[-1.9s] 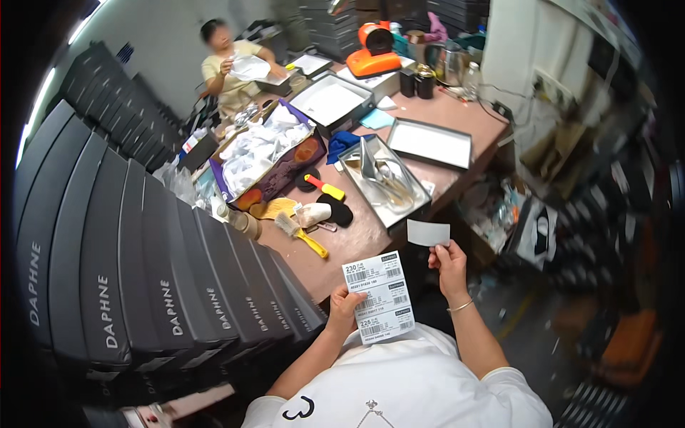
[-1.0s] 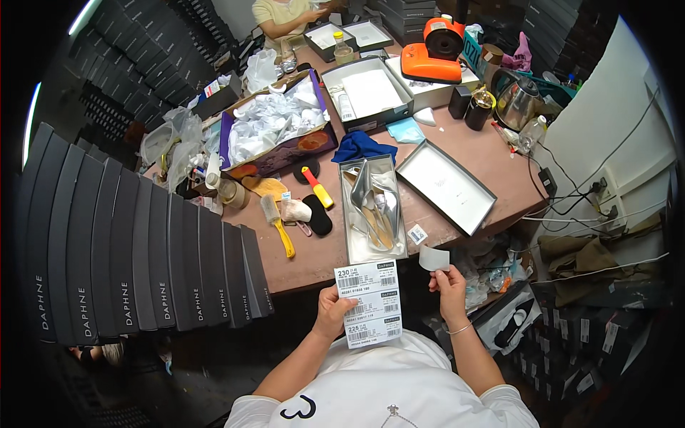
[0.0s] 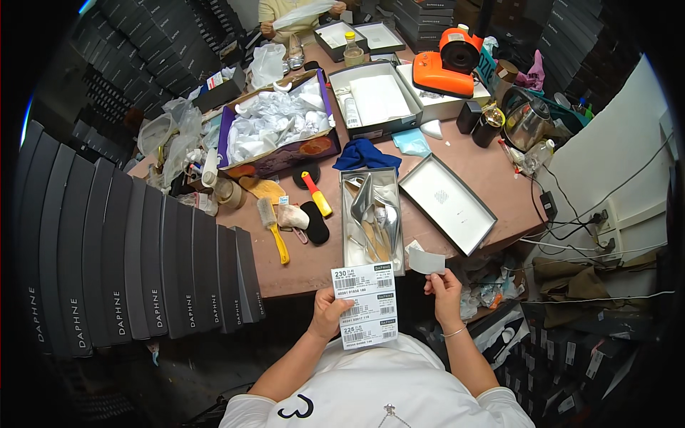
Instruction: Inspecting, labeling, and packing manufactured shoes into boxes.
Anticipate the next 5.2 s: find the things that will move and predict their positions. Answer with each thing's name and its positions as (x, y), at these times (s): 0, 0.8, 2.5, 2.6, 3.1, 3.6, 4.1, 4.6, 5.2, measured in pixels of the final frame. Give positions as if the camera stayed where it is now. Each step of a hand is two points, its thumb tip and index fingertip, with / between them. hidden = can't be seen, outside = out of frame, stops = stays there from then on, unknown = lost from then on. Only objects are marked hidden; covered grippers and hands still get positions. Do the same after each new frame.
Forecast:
sheet of barcode labels: (365, 305) (288, 184) (279, 188) stops
single barcode sticker: (427, 262) (432, 235) (448, 241) (437, 237) (359, 201) (364, 201) (350, 195) stops
open gray shoebox: (372, 220) (372, 220) (380, 222) (382, 235) (366, 193) (363, 187) (358, 182) (357, 181) (352, 176)
silver slingback shoe: (365, 217) (365, 217) (370, 205) (361, 201) (333, 183) (304, 166) (301, 168) (300, 166) (297, 160)
left hand: (348, 302)/(359, 294) (274, 188)/(273, 186) (369, 274)/(366, 270) (365, 259)/(365, 252) (331, 199)/(332, 179) (332, 220)/(333, 181) (337, 217)/(333, 180) (337, 215)/(335, 180) (335, 208)/(332, 177)
right hand: (433, 274)/(428, 276) (432, 247)/(428, 249) (458, 239)/(457, 241) (444, 234)/(446, 234) (367, 190)/(377, 188) (362, 189)/(377, 187) (351, 184)/(364, 179) stops

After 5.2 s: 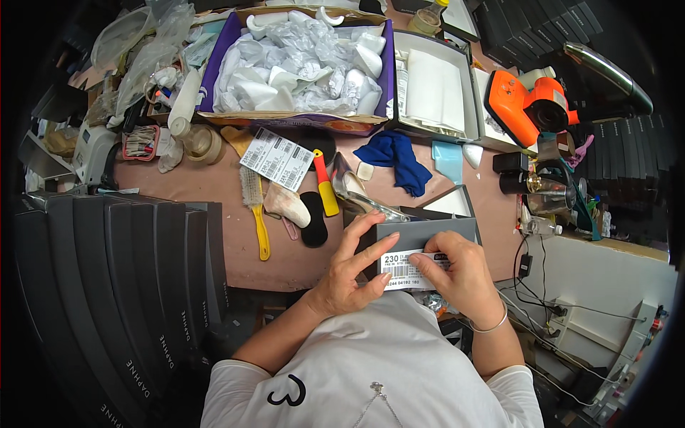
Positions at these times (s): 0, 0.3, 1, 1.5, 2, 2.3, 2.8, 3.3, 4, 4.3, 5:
single barcode sticker: (409, 270) (404, 271) (419, 269) (383, 341) hidden hidden hidden hidden hidden hidden hidden
open gray shoebox: (423, 248) (424, 248) (430, 257) (405, 294) (375, 232) stops
silver slingback shoe: (355, 189) (366, 194) (411, 221) (392, 235) (328, 204) (330, 189) (341, 273) (336, 269) (323, 265) stops
silver slingback shoe: hidden hidden hidden (420, 284) (383, 215) stops
white wrapping bags: hidden hidden hidden (406, 308) (363, 228) stops
crumpled paper wad: hidden hidden hidden (407, 270) hidden hidden hidden (381, 226) stops
left hand: (386, 277)/(398, 238) (383, 277)/(392, 238) (376, 272)/(383, 231) (350, 292)/(352, 260) (319, 247)/(308, 231) (271, 237)/(275, 220) (314, 253)/(345, 250) (317, 255)/(325, 245) (295, 246)/(324, 241) stops
right hand: (415, 262)/(431, 256) (411, 262)/(429, 255) (408, 310)/(434, 262) (413, 331)/(433, 289) (331, 226)/(352, 164) (323, 237)/(320, 206) (335, 264)/(340, 231) (332, 252)/(337, 219) (316, 251)/(316, 248) (323, 255)/(325, 251) (341, 268)/(335, 257)

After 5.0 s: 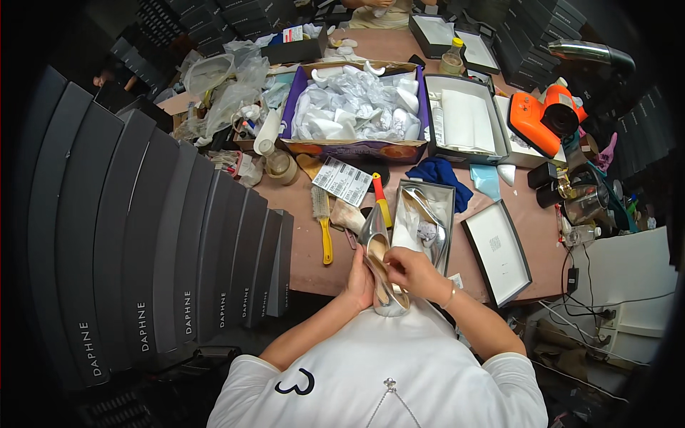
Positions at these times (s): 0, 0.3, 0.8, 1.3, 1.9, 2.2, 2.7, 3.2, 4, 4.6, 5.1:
silver slingback shoe: (381, 263) (383, 263) (379, 260) (382, 260) (373, 254) (382, 256) (382, 255) (369, 250) (361, 242) stops
silver slingback shoe: (429, 219) (429, 219) (429, 219) (429, 219) (429, 219) (429, 219) (429, 219) (429, 219) (429, 219) (423, 247) (411, 250)
white toe insert: hidden (385, 250) (376, 244) (379, 243) (370, 235) (378, 236) hidden hidden hidden hidden hidden
left hand: (357, 243)/(385, 244) (359, 240)/(390, 243) (358, 240)/(385, 244) (360, 238)/(383, 239) (349, 234)/(379, 241) (364, 236)/(383, 240) (375, 240)/(386, 242) (356, 237)/(376, 243) (353, 233)/(370, 241) (345, 195)/(357, 188) (406, 239)/(401, 230)
right hand: (394, 261)/(389, 250) (403, 256)/(395, 252) (376, 263)/(379, 260) (378, 265)/(381, 263) (402, 254)/(406, 229) (395, 252)/(386, 242) (393, 247)/(391, 237) (388, 244)/(388, 211) (455, 242)/(466, 222) (438, 231)/(431, 224) (427, 249)/(439, 226)

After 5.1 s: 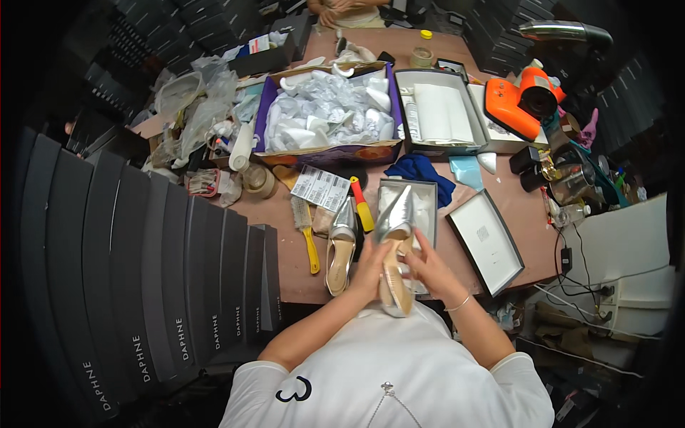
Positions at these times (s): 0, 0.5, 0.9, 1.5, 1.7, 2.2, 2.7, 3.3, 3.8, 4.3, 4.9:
silver slingback shoe: (340, 248) (335, 251) (291, 258) stops
silver slingback shoe: (396, 251) (449, 249) (371, 258) (321, 256) (333, 248) (319, 266) (318, 270) (333, 258) (335, 243) (336, 243) (362, 239)
white wrapping bags: (421, 214) (421, 214) (421, 214) (464, 225) (480, 222) (471, 215) stops
white toe insert: hidden hidden hidden hidden hidden hidden hidden hidden (334, 123) (339, 132) (369, 238)
crumpled paper wad: (412, 230) (412, 230) (412, 230) (412, 230) (412, 230) (397, 210) (402, 252) stops
left hand: (389, 242)/(385, 232) (331, 265)/(328, 256) (338, 261)/(339, 249) (313, 253)/(331, 251) (321, 246)/(340, 242) (307, 267)/(324, 261) (304, 271)/(321, 265) (323, 258)/(337, 257) (327, 242)/(338, 242) (325, 242)/(341, 242) (331, 233)/(361, 228)
right hand: (411, 249)/(422, 224) (452, 255)/(449, 243) (394, 257)/(388, 245) (476, 228)/(480, 215) (494, 207)/(499, 194) (395, 221)/(393, 208) (397, 183)/(403, 187) (358, 142)/(354, 143) (351, 133)/(349, 131) (358, 127)/(360, 124) (378, 225)/(374, 208)

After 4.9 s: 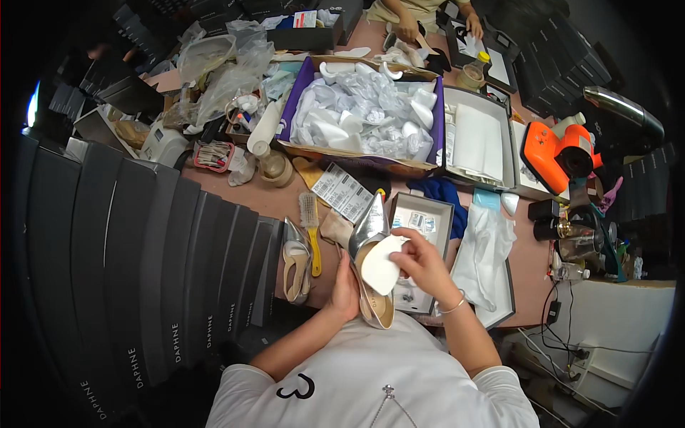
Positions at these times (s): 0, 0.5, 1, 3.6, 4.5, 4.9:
silver slingback shoe: (372, 260) (379, 282) (378, 272) (390, 256) (413, 255) (414, 250)
white toe insert: (382, 264) (380, 277) (378, 289) hidden hidden hidden
crumpled paper wad: (406, 276) (406, 276) (406, 276) (390, 235) hidden hidden
left hand: (343, 249)/(374, 248) (368, 273)/(377, 267) (352, 268)/(379, 267) (386, 251)/(384, 249) (396, 259)/(391, 254) (290, 273)/(276, 261)
right hand: (394, 254)/(394, 234) (381, 298)/(384, 269) (396, 309)/(392, 294) (393, 243)/(396, 229) (414, 223)/(410, 197) (324, 134)/(323, 127)

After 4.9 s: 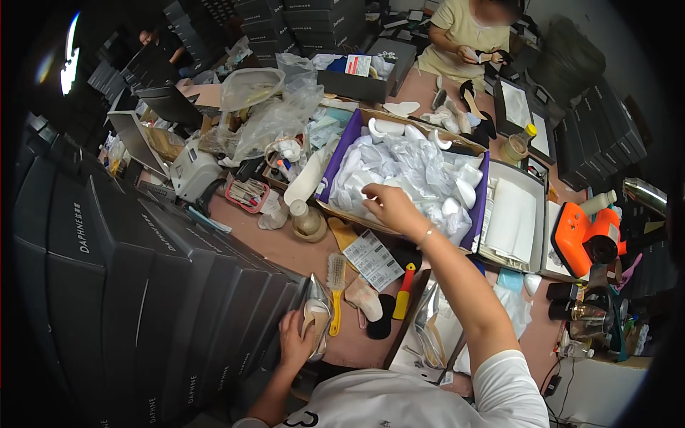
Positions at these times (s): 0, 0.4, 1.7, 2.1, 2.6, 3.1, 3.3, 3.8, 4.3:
silver slingback shoe: (315, 317) (318, 318) (388, 337) (387, 353) (407, 356) (472, 356) (495, 367) (451, 365) (437, 368)
silver slingback shoe: (429, 325) (429, 325) (429, 325) (429, 325) (429, 325) (429, 325) (425, 319) (398, 335) (393, 356)
crumpled paper wad: (364, 201) (359, 193) hidden (385, 340) (415, 339) hidden hidden hidden hidden
left hand: (309, 327)/(297, 312) (318, 329)/(321, 325) (380, 344)/(385, 327) (387, 366)/(387, 346) (402, 378)/(405, 351) (451, 378)/(450, 356) (415, 328)/(401, 321) (411, 350)/(414, 357) (390, 370)/(394, 396)
right hand: (368, 204)/(368, 194) (355, 202)/(359, 189) (389, 338)/(398, 324) (379, 355)/(391, 342) (404, 343)/(437, 312) (446, 383)/(462, 355) (481, 387)/(481, 371) (442, 391)/(439, 373) (426, 401)/(420, 378)

